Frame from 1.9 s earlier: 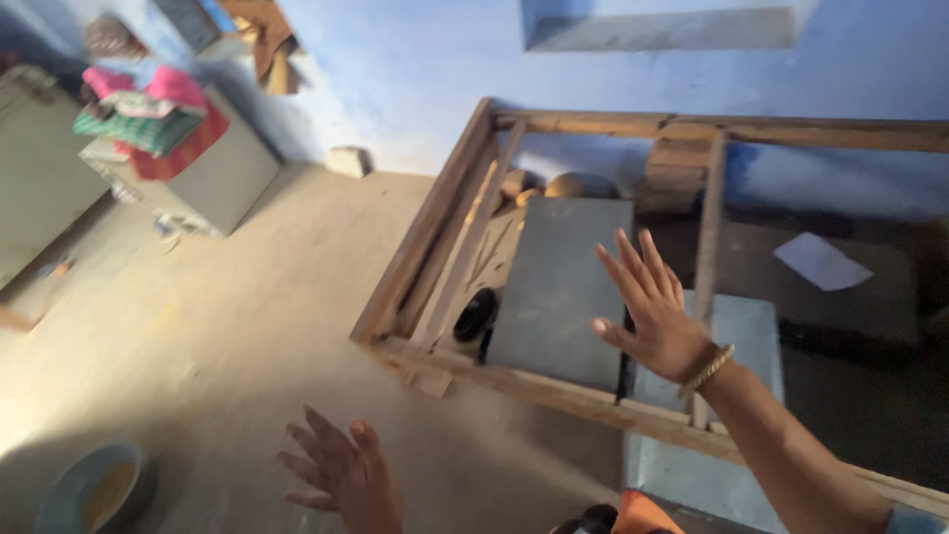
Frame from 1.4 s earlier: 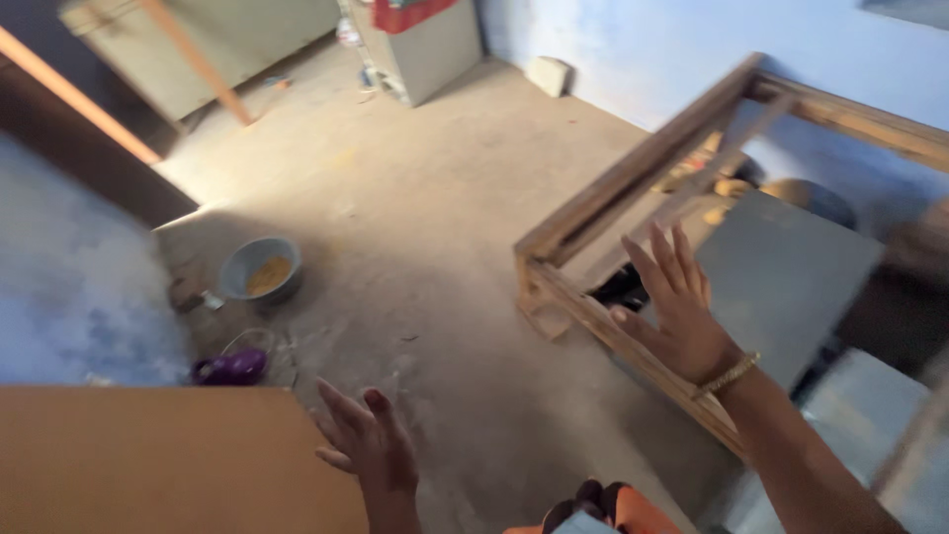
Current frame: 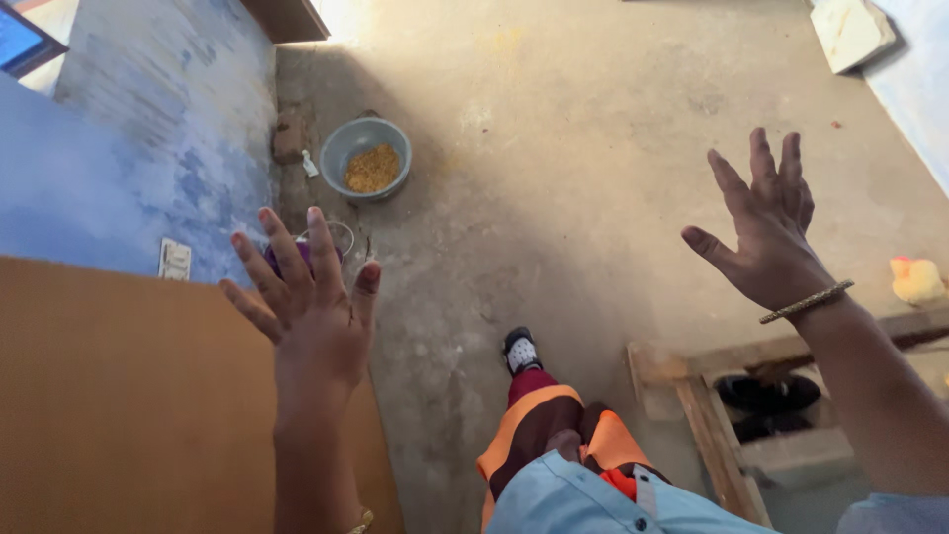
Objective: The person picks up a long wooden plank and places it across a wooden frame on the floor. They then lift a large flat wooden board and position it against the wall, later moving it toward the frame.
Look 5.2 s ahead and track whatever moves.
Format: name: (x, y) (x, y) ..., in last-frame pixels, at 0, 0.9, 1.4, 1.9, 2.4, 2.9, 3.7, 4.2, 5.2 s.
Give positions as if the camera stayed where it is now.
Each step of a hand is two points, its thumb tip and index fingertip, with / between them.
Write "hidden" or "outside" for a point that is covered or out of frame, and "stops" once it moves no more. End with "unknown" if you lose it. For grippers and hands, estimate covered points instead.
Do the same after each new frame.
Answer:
left hand: (373, 269)/(314, 214) outside outside outside outside outside outside outside outside
right hand: (683, 239)/(714, 157) outside outside outside outside outside outside outside outside

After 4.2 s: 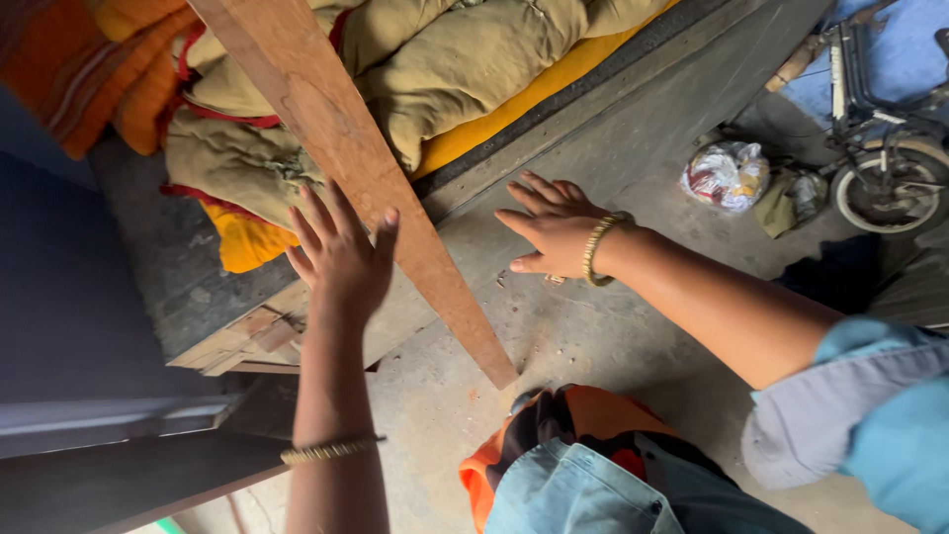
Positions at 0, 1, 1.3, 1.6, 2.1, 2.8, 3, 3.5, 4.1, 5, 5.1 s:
long narrow wooden plank: (363, 171) (398, 202) (388, 197) (371, 175) (344, 98) (367, 27) (394, 19) outside outside outside outside
left hand: (397, 212)/(329, 181) (371, 108)/(328, 87) (330, 86)/(292, 75) (295, 84)/(256, 78) (326, 108)/(307, 108) (383, 130)/(363, 119) (405, 124)/(387, 111) (524, 105)/(511, 97) (786, 68)/(777, 56) outside outside
right hand: (517, 269)/(504, 210) (487, 176)/(474, 137) (447, 146)/(432, 105) (439, 123)/(415, 68) (387, 59)/outside outside outside outside outside outside outside

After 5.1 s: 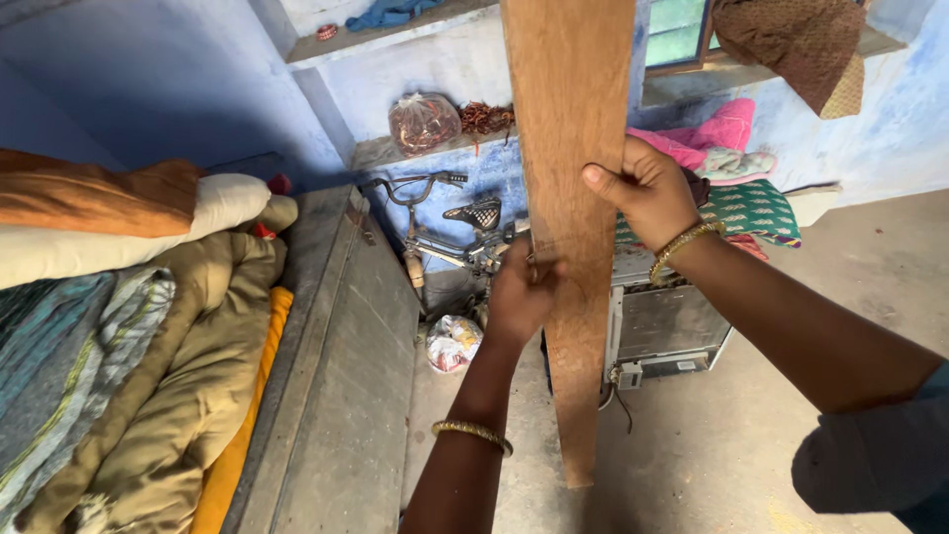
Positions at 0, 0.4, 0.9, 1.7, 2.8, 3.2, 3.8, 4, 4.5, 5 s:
long narrow wooden plank: (574, 215) (631, 183) (688, 118) (744, 129) outside outside outside outside outside outside
left hand: (564, 259)/(549, 236) (655, 81)/(584, 76) (708, 67)/(673, 71) (773, 61)/(742, 73) outside outside outside outside outside outside
right hand: (590, 174)/(584, 157) (643, 154)/(642, 133) (701, 128)/(708, 117) (784, 135)/(775, 149) outside outside outside outside outside outside

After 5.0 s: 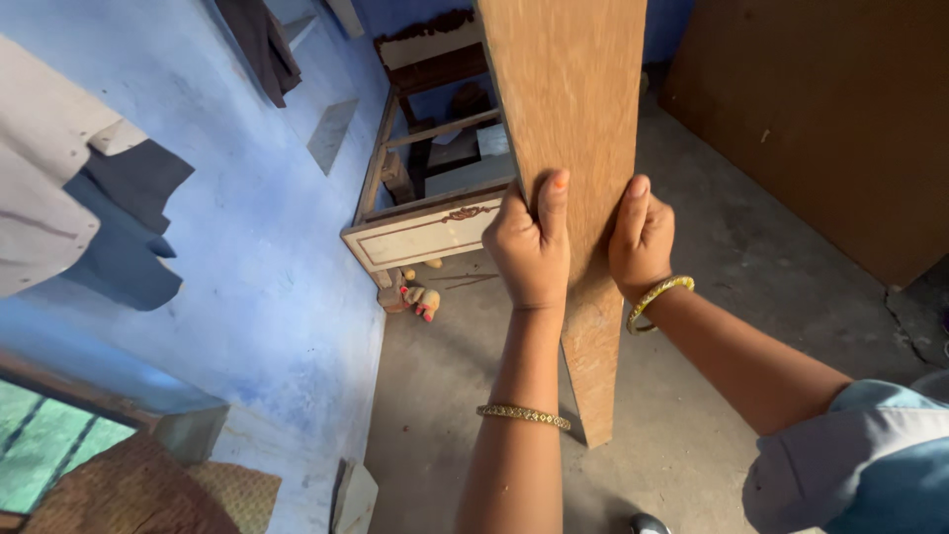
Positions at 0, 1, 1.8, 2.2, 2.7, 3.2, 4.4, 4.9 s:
long narrow wooden plank: (589, 223) (515, 108) (421, 69) (420, 80) (413, 59) (415, 38) (413, 18) (407, 17)
left hand: (561, 170)/(553, 175) (485, 54)/(487, 73) (388, 28)/(401, 53) (390, 42)/(399, 54) (390, 25)/(397, 35) (395, 11)/(400, 19) outside outside/(397, 3)
right hand: (638, 179)/(604, 206) (541, 71)/(523, 97) (449, 44)/(447, 76) (447, 62)/(447, 87) (439, 42)/(439, 67) (436, 25)/(437, 51) (431, 5)/(432, 27) (425, 7)/(425, 26)

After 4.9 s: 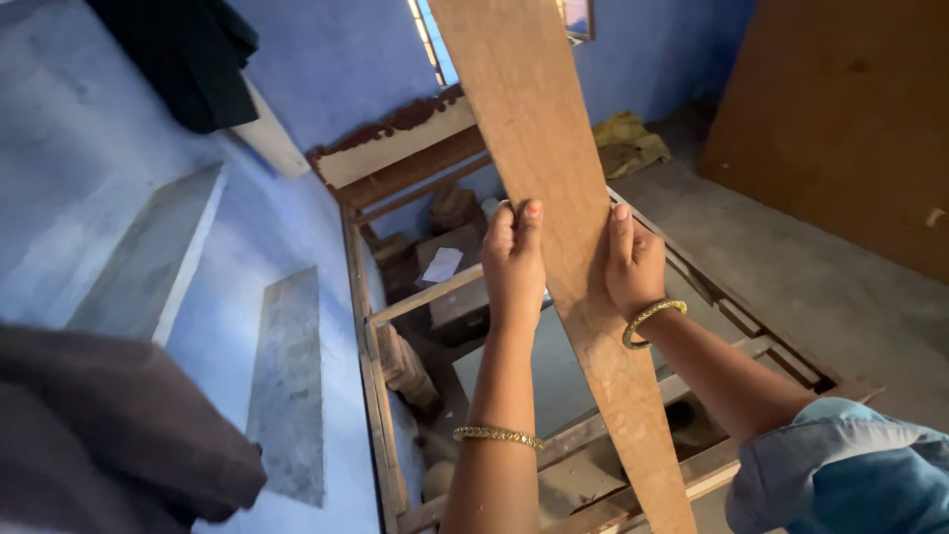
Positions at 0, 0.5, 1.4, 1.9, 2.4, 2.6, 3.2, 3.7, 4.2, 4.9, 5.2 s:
long narrow wooden plank: (571, 245) (538, 242) (548, 258) (564, 307) (551, 324) (549, 323) (564, 331) (561, 335) (582, 361) (575, 404) (583, 424)
left hand: (536, 204)/(539, 215) (565, 322)/(553, 312) (609, 404)/(583, 399) (624, 467)/(594, 466) (642, 485)/(627, 478) (641, 484)/(626, 476) (633, 500)/(630, 493) (637, 492)/(628, 490) (635, 486)/(626, 483) (610, 490)/(603, 490) (607, 487)/(607, 487)
right hand: (623, 210)/(607, 250) (579, 204)/(570, 239) (649, 408)/(652, 394) (652, 465)/(666, 444) (649, 511)/(670, 447) (650, 515)/(672, 447) (638, 513)/(675, 454) (646, 514)/(672, 453) (627, 505)/(673, 452) (607, 517)/(629, 450) (604, 507)/(627, 444)

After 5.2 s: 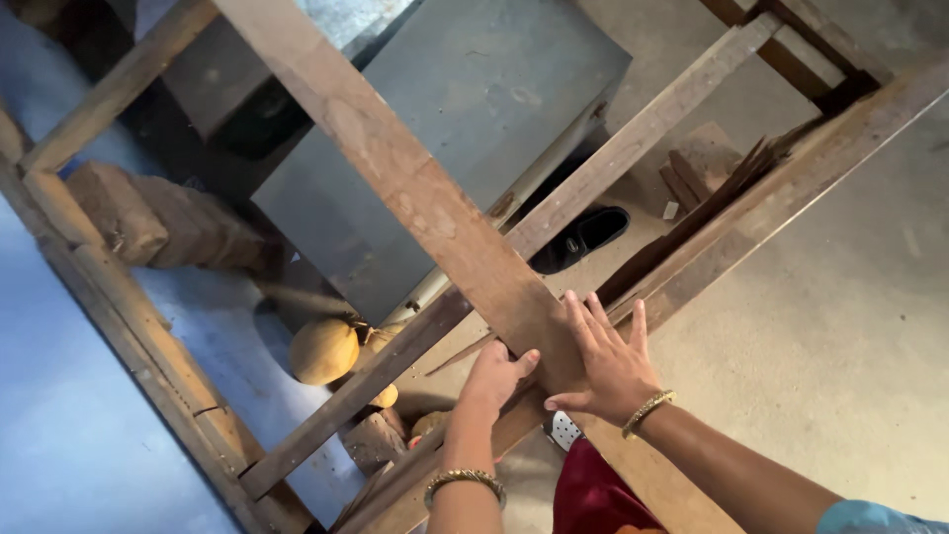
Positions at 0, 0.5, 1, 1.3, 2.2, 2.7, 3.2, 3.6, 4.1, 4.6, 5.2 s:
long narrow wooden plank: (482, 270) (493, 289) (514, 312) (531, 319) (568, 349) (593, 390) (581, 361) (535, 319) (516, 305) (491, 269) (445, 223)
left hand: (539, 356)/(536, 348) (537, 355)/(527, 340) (625, 392)/(566, 358) (659, 402)/(580, 363) (671, 415)/(578, 354) (666, 415)/(574, 352) (658, 410)/(592, 356) (671, 440)/(620, 377) (665, 438)/(613, 377) (653, 440)/(602, 387) (597, 391)/(552, 346)
right hand: (547, 413)/(567, 293) (548, 412)/(571, 297) (616, 428)/(651, 340) (660, 467)/(704, 371) (663, 460)/(714, 389) outside outside/(814, 531) (681, 515)/(749, 463) outside outside/(813, 527) (696, 458)/(737, 442)

